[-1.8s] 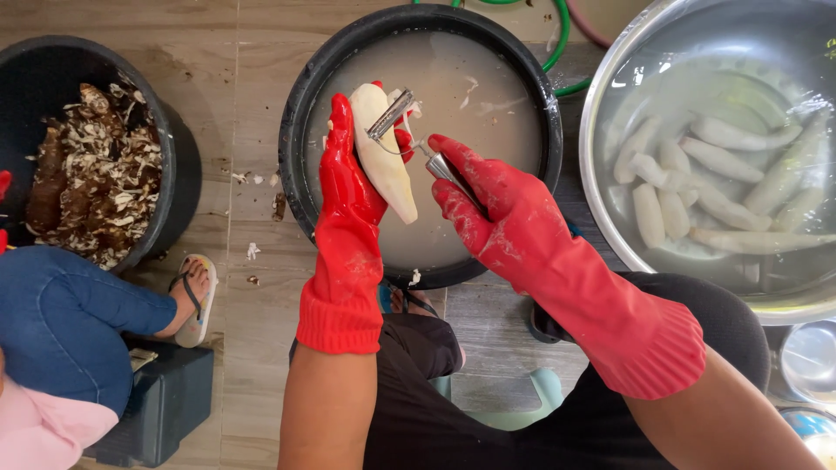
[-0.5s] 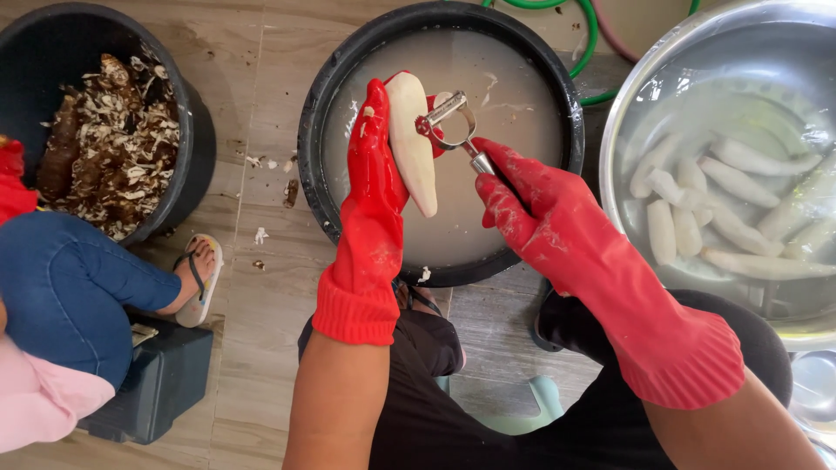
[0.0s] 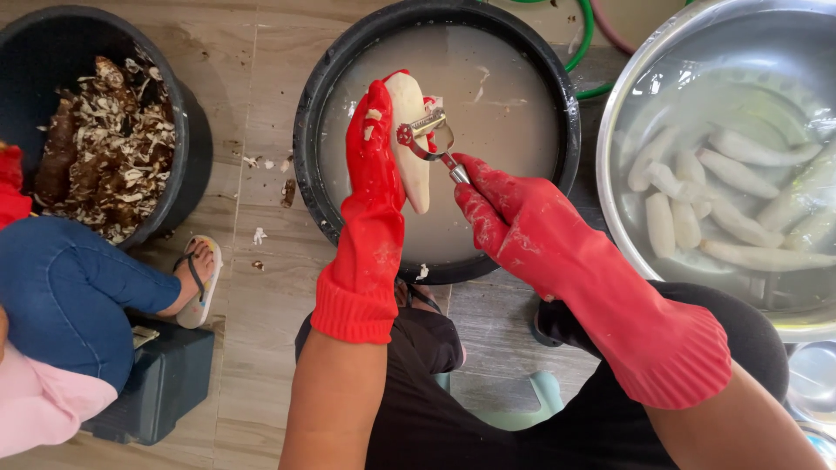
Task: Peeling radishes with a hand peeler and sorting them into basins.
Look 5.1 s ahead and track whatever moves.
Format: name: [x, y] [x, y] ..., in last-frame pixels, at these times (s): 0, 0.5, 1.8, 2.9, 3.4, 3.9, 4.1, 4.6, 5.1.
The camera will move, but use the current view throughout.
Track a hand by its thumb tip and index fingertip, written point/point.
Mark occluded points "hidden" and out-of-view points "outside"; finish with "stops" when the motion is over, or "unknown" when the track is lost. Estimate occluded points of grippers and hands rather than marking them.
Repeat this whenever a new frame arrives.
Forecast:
metal Y-shaped peeler: [441, 151] [482, 141] [497, 116] [454, 162] [455, 160] [462, 142] [475, 109] [479, 114] [494, 107]
short tapered white radish: [409, 141] [384, 136] [443, 158] [416, 117] [419, 116] [414, 111] [426, 122] [433, 121] [422, 113]
left hand: [375, 108]/[395, 95] [339, 85]/[396, 86] [470, 153]/[456, 125] [450, 156]/[401, 67] [443, 149]/[396, 63] [447, 142]/[394, 62] [456, 155]/[419, 64] [457, 158]/[424, 64] [450, 153]/[411, 64]
right hand: [468, 199]/[457, 160] [497, 178]/[491, 146] [514, 145]/[512, 126] [480, 179]/[469, 160] [493, 168]/[480, 155] [481, 177]/[475, 150] [494, 146]/[494, 120] [495, 156]/[495, 121] [508, 146]/[500, 122]

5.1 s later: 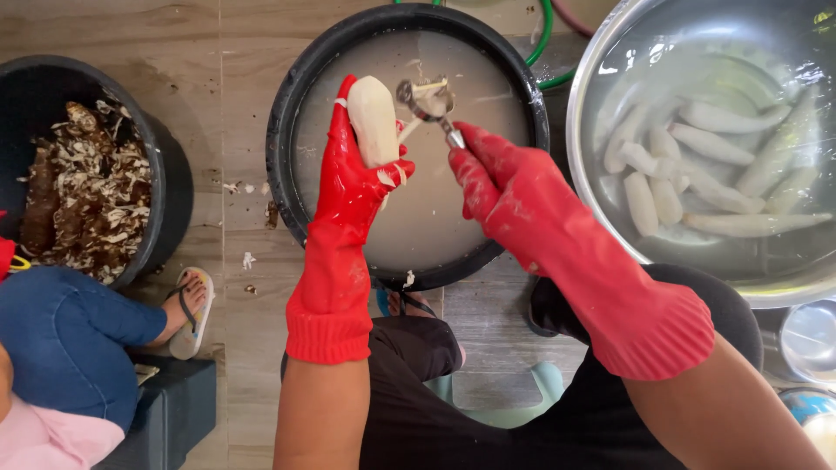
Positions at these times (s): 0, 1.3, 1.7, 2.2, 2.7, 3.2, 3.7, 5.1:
metal Y-shaped peeler: [441, 119] [469, 181] [438, 134] [407, 147] [410, 129] [408, 140] [406, 144] [434, 169]
short tapered white radish: [376, 131] hidden [391, 173] [356, 115] [379, 141] [378, 133] [371, 129] [348, 128]
left hand: [409, 166]/[358, 85] [413, 229]/[403, 217] [374, 148]/[404, 145] [324, 80]/[375, 71] [335, 97]/[374, 95] [343, 95]/[351, 83] [340, 98]/[343, 71] [304, 97]/[347, 86]
right hand: [458, 157]/[452, 132] [495, 211]/[498, 180] [456, 159]/[465, 137] [436, 183]/[430, 150] [426, 173]/[428, 143] [428, 181]/[426, 154] [439, 165]/[436, 141] [460, 196]/[448, 173]

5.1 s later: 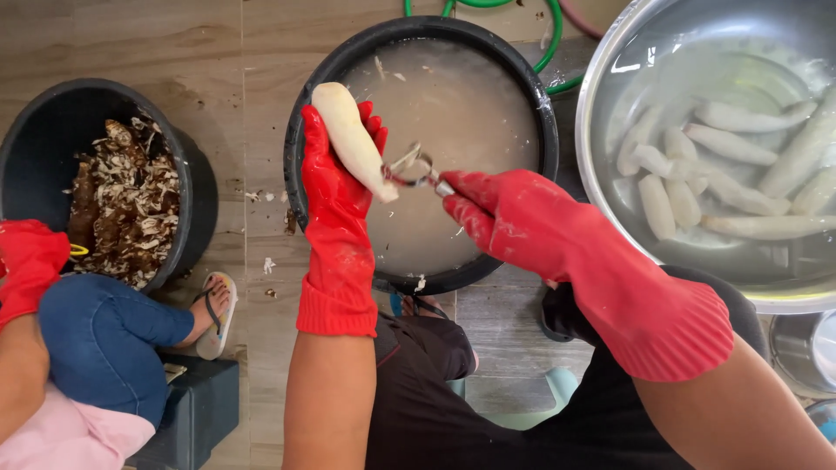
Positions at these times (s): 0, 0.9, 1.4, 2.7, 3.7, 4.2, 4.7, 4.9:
metal Y-shaped peeler: [430, 179] [453, 120] [451, 140] [430, 137] [417, 156] [418, 153] [425, 159] [417, 197]
short tapered white radish: [353, 141] [402, 160] [406, 154] [401, 148] [388, 147] [383, 153] [367, 144] [339, 138]
left hand: [311, 114]/[352, 101] [421, 154]/[396, 105] [431, 165]/[399, 105] [415, 138]/[379, 92] [407, 142]/[379, 95] [395, 150]/[384, 93] [359, 120]/[353, 87] [315, 110]/[315, 94]
right hand: [454, 203]/[445, 181] [481, 158]/[472, 135] [477, 158]/[470, 131] [441, 181]/[440, 157] [442, 179]/[442, 150] [445, 183]/[439, 153] [453, 174]/[442, 160] [452, 183]/[440, 201]

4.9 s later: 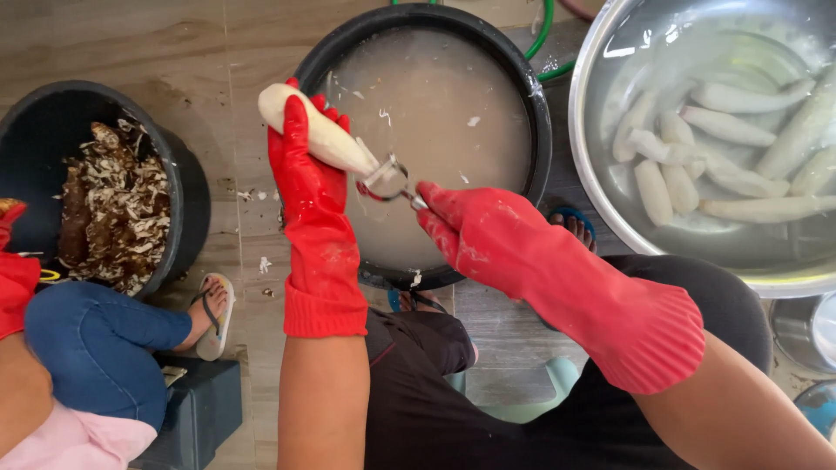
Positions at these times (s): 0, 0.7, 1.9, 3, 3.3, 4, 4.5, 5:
metal Y-shaped peeler: [402, 192] [449, 186] [491, 102] [538, 127] [520, 144] [494, 131] [461, 74] [412, 126]
short tapered white radish: [320, 133] [324, 134] [414, 142] [636, 160] stops
long pointed white radish: hidden hidden hidden hidden hidden [470, 221] [406, 106] [372, 103]
left hand: [293, 105]/[294, 87] [318, 109]/[296, 96] [422, 109]/[439, 112] [396, 178]/[375, 171] [402, 255]/[402, 264] [442, 256]/[456, 235] [411, 148]/[411, 106] [406, 166]/[364, 94]
right hand: [437, 176]/[427, 195] [500, 165]/[479, 184] [526, 112]/[508, 132] [585, 202]/[564, 124] [549, 178]/[553, 130] [518, 164]/[521, 127] [488, 116]/[480, 85] [431, 162]/[427, 133]

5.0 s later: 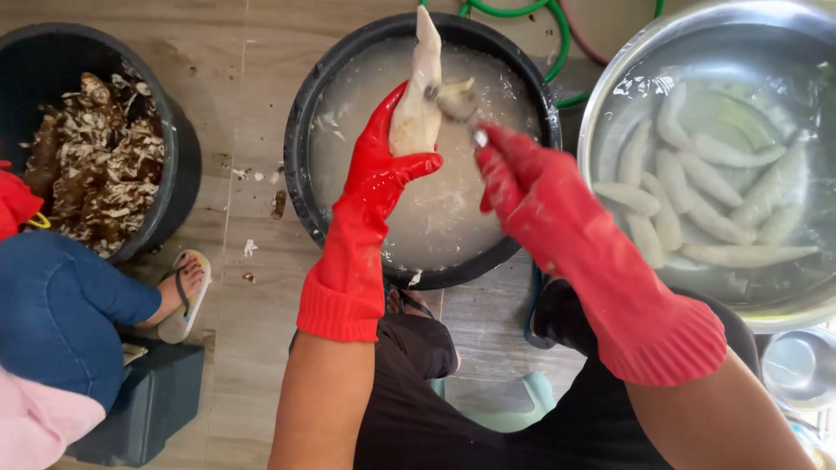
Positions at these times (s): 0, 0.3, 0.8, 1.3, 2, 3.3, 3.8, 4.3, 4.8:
metal Y-shaped peeler: [468, 117] [429, 152] [431, 121] [416, 144] [417, 142] [468, 79] [457, 89] [449, 118] [436, 127]
long pointed white radish: [418, 94] [393, 77] [383, 78] [367, 71] [358, 80] [426, 104] [404, 97] [386, 90] [379, 96]
left hand: [440, 160]/[411, 84] [427, 151]/[386, 73] [374, 100]/[386, 81] [355, 95]/[360, 76] [345, 100]/[343, 62] [401, 102]/[422, 84] [358, 99]/[368, 80] [356, 98]/[396, 95] [351, 105]/[383, 91]
right hand: [484, 154]/[477, 128] [463, 161]/[449, 147] [442, 163]/[440, 137] [431, 180]/[429, 157] [425, 182]/[427, 162] [485, 120]/[478, 95] [475, 141]/[471, 114] [461, 162]/[461, 138] [441, 174]/[441, 147]

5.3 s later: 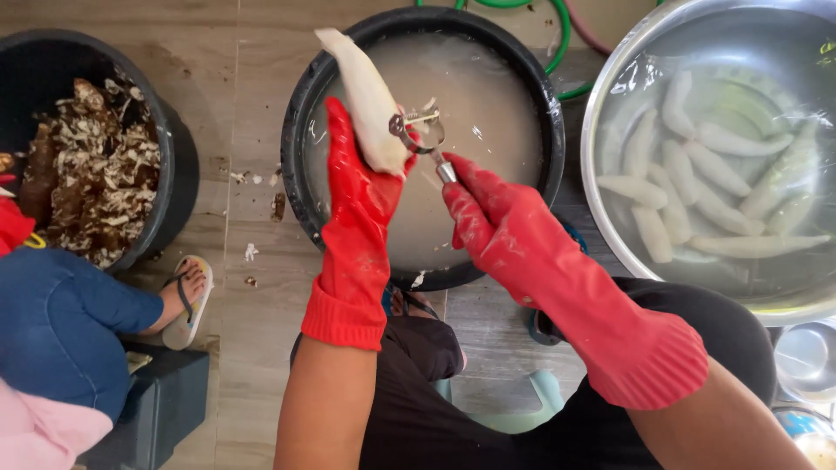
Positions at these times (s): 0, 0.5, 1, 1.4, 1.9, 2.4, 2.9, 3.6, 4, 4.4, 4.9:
metal Y-shaped peeler: [432, 151] [475, 77] [450, 133] [416, 180] [405, 198] [442, 142] [495, 77] [477, 91] [451, 138] [427, 182] [418, 182]
long pointed white radish: [368, 102] [411, 120] [394, 107] [369, 101] [353, 108] [376, 108] [414, 118] [414, 104] [394, 96] [386, 88] [364, 98]
left hand: [330, 104]/[376, 97] [377, 125]/[421, 132] [358, 103]/[395, 108] [352, 145]/[346, 108] [332, 108]/[378, 95] [345, 140]/[380, 113] [416, 142]/[419, 111] [393, 112]/[401, 79] [376, 103]/[380, 71] [372, 102]/[365, 71] [367, 112]/[366, 87]
right hand: [446, 196]/[442, 170] [497, 123]/[491, 105] [457, 179]/[457, 155] [442, 219]/[434, 187] [424, 236]/[418, 209] [463, 187]/[455, 163] [513, 115]/[486, 104] [485, 144]/[482, 109] [467, 182]/[465, 145] [452, 216]/[447, 174] [441, 219]/[437, 183]

